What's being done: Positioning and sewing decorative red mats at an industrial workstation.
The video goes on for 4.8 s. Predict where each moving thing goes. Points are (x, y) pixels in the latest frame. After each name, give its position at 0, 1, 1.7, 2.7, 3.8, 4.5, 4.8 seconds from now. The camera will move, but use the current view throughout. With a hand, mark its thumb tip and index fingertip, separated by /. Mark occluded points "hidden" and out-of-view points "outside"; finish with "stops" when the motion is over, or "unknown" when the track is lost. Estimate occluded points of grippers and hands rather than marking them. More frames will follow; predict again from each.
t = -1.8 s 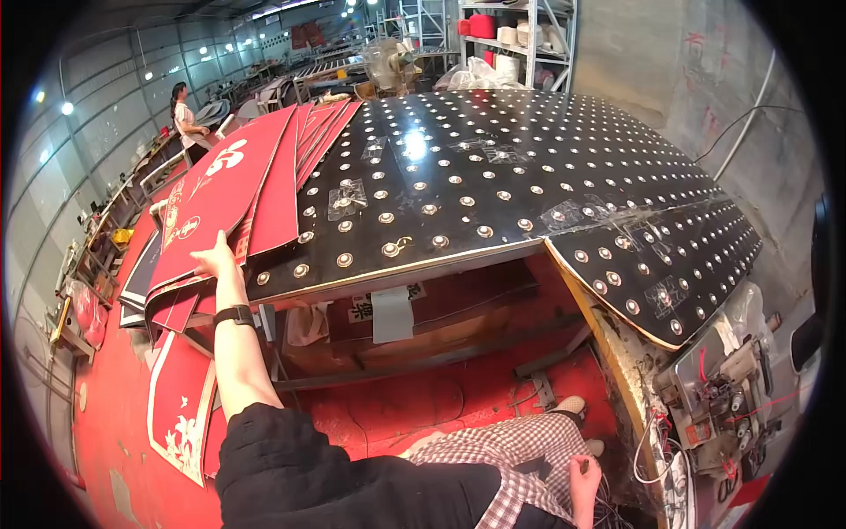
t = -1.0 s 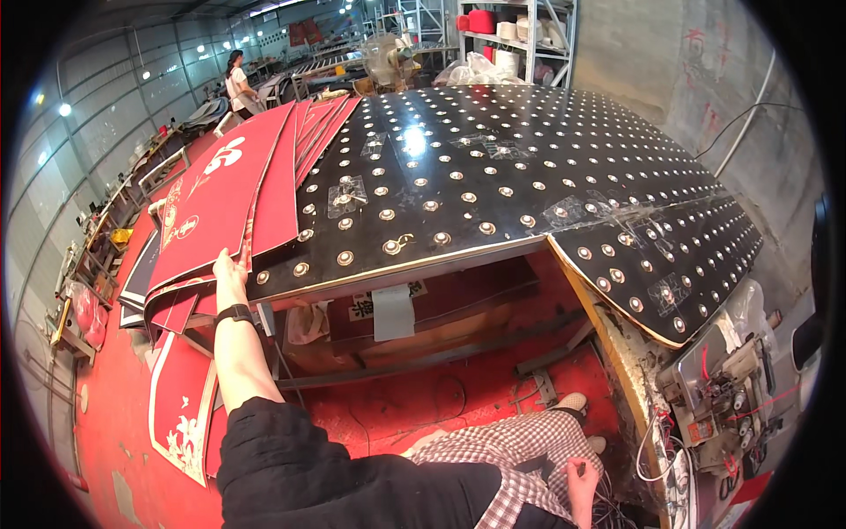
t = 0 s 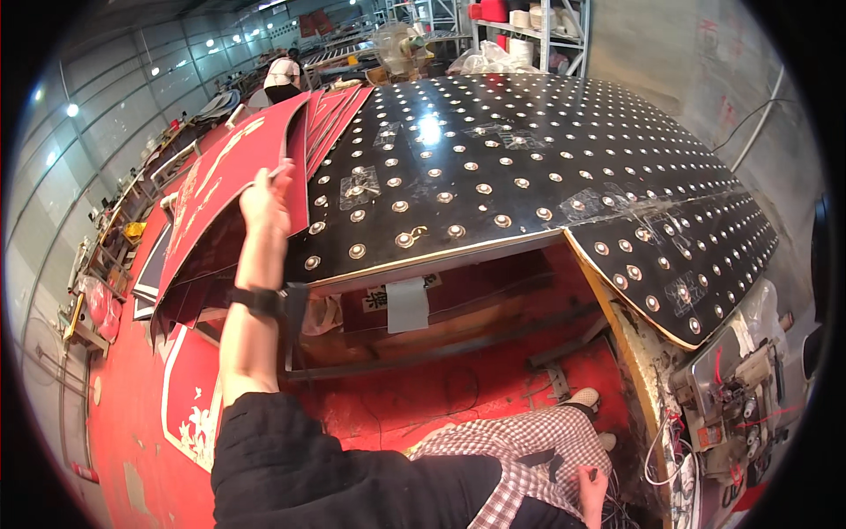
red mat with gold Fu character and wave border: (227, 172) (341, 252) (326, 254) (328, 264) (461, 273) (457, 279) (457, 279)
small dark thread snips: (592, 473) (600, 401) (560, 391) (599, 346) hidden hidden hidden
left hand: (263, 164)/(279, 162) (561, 358)/(558, 367) (362, 423)/(373, 410) (242, 375)/(250, 348) (249, 258)/(273, 250) (250, 264)/(274, 257) (249, 265)/(275, 257)
right hand: (581, 468)/(580, 471) (588, 390)/(577, 386) (552, 381)/(544, 371) (578, 335)/(580, 349) (624, 406)/(632, 398) (620, 407)/(625, 401) (621, 407)/(626, 403)

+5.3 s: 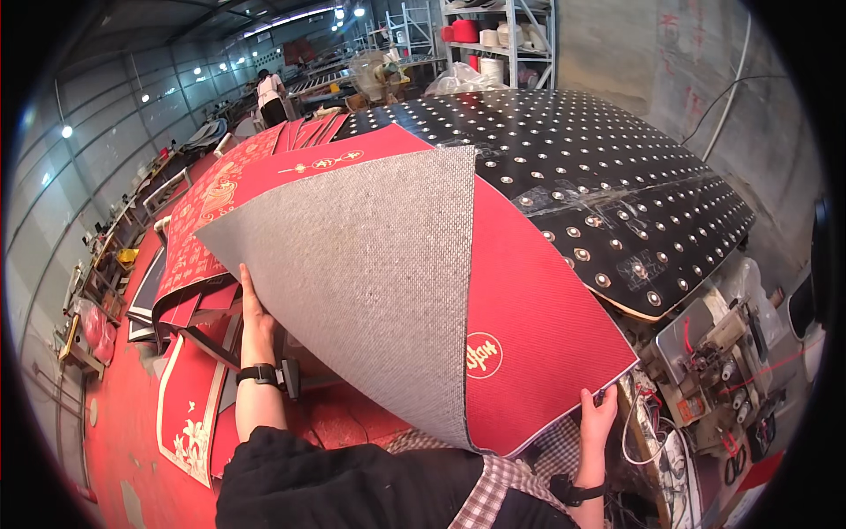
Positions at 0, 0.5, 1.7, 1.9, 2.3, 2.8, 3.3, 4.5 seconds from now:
red mat with gold Fu character and wave border: (412, 271) (417, 275) (503, 282) (518, 281) (503, 280) (511, 288) (538, 272) (611, 243)
small dark thread snips: (599, 394) (613, 392) hidden hidden (661, 402) (663, 398) (670, 395) (675, 401)
left hand: (240, 266)/(262, 263) (247, 256)/(263, 251) (319, 198)/(339, 204) (318, 191)/(335, 198) unknown
right hand: (585, 392)/(599, 377) (603, 383)/(613, 373) (642, 380)/(673, 370) (644, 379)/(673, 366) (653, 385)/(671, 374) (657, 381)/(676, 371) (663, 382)/(681, 372) (660, 386)/(669, 374)

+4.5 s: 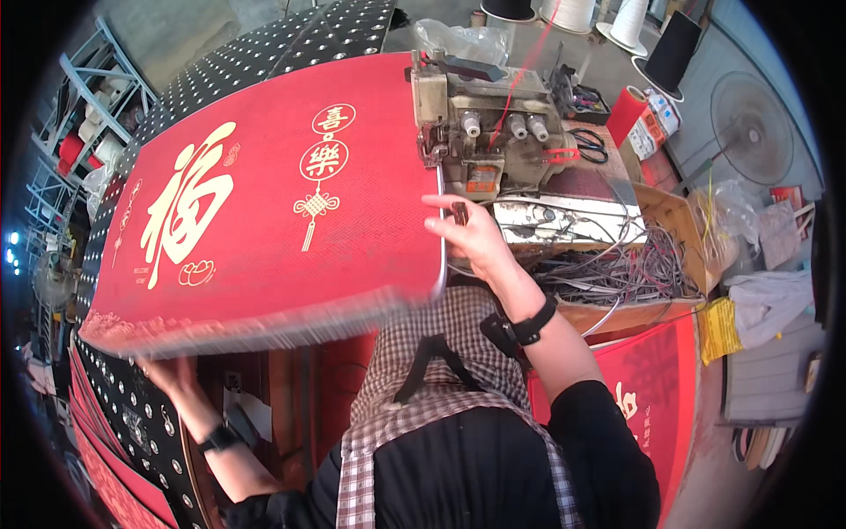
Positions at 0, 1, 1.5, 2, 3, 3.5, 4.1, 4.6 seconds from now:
red mat with gold Fu character and wave border: (245, 205) (263, 177) (278, 127) (277, 110) (190, 283) (198, 206) (252, 230) (256, 306)
small dark thread snips: (460, 213) (453, 250) (459, 225) hidden hidden (408, 303) (443, 168) (456, 163)
left hand: (134, 339)/(151, 312) (174, 268)/(183, 259) (188, 202)/(195, 195) (202, 177)/(208, 175) (193, 431)/(183, 412) (117, 237)/(105, 219) (126, 294)/(136, 286) (174, 469)/(180, 438)
right hand: (429, 226)/(426, 203) (425, 268)/(432, 218) (432, 226)/(428, 205) (486, 225)/(493, 196) (327, 302)/(317, 297) (401, 300)/(378, 288) (417, 166)/(425, 129) (427, 160)/(425, 142)

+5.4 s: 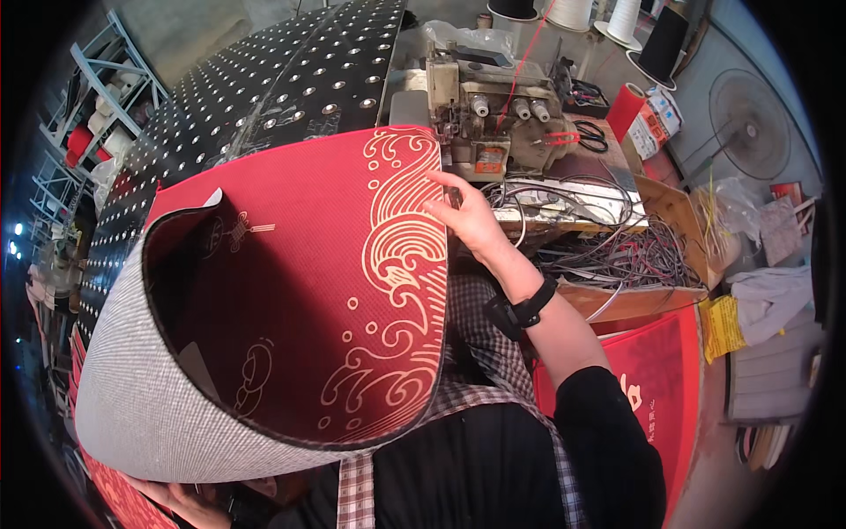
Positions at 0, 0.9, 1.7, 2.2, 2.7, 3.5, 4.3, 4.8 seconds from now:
red mat with gold Fu character and wave border: (264, 311) (268, 312) (281, 207) (280, 171) (257, 221) (191, 335) (204, 328) (206, 326)
small dark thread snips: (453, 196) (462, 210) (461, 222) (456, 147) (430, 177) (368, 253) (401, 225) (422, 229)
right hand: (426, 204)/(428, 175) (435, 218)/(436, 189) (436, 231)/(431, 209) (430, 151)/(436, 150) (437, 109)/(420, 114) (337, 275)/(332, 268) (364, 236)/(347, 215) (387, 241)/(367, 231)

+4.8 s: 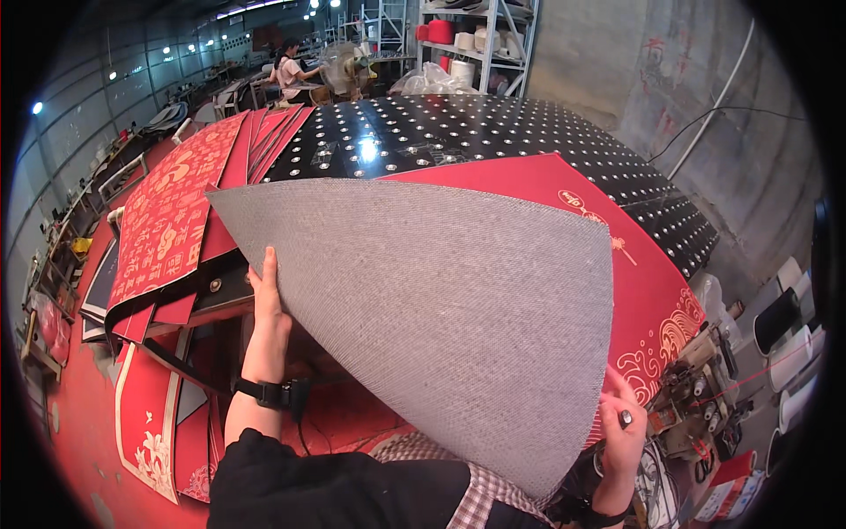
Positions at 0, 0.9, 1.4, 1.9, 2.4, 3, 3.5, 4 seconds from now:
red mat with gold Fu character and wave border: (469, 291) (466, 295) (502, 309) (514, 317) (499, 337) (458, 334) (428, 329) (427, 329)
small dark thread snips: (625, 418) (629, 452) (573, 451) (551, 462) (572, 452) (552, 456) hidden hidden
left hand: (270, 250)/(262, 253) (265, 254)/(257, 255) (252, 238)/(270, 239) (255, 246)/(274, 253) (273, 280)/(289, 281) (278, 291)/(298, 284) (288, 304)/(297, 289) (293, 305)/(298, 292)
right hand: (606, 402)/(604, 383) (619, 434)/(613, 435) (563, 442)/(591, 425) (542, 450)/(588, 441) (561, 439)/(602, 428) (537, 445)/(581, 430) (529, 466)/(566, 449) (541, 461)/(578, 448)

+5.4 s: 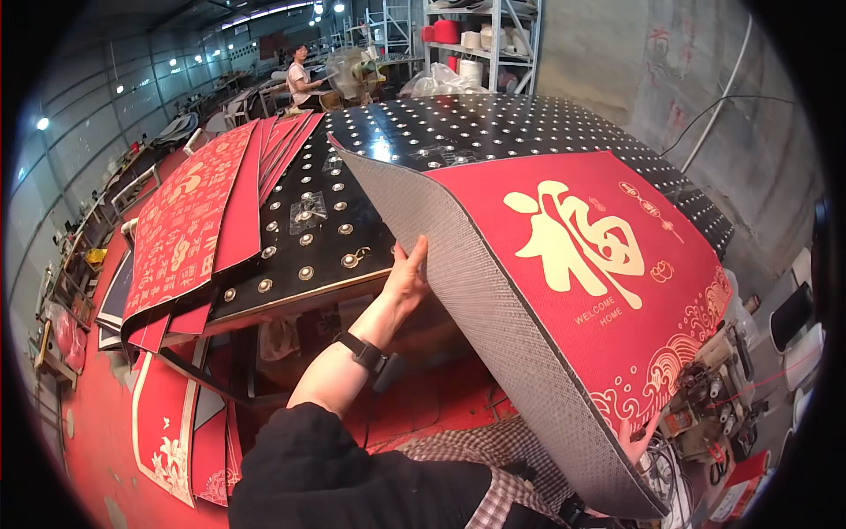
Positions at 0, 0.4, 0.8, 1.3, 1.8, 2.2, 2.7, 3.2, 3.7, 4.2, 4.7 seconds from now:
red mat with gold Fu character and wave border: (555, 271) (555, 271) (555, 270) (555, 271) (525, 284) (524, 287) (525, 287) (550, 311) (568, 325) (563, 328) (532, 323)
small dark thread snips: hidden hidden hidden hidden (637, 436) (638, 439) (638, 436) (626, 441) (612, 446) (620, 439) (606, 458)
right hand: (629, 421)/(657, 410) (629, 422)/(657, 410) (630, 422)/(657, 411) (630, 423)/(657, 412) (632, 423)/(656, 412) (632, 425)/(656, 414) (630, 423)/(655, 411) (620, 420)/(651, 406) (600, 435)/(638, 425) (608, 425)/(643, 415) (593, 443)/(623, 432)

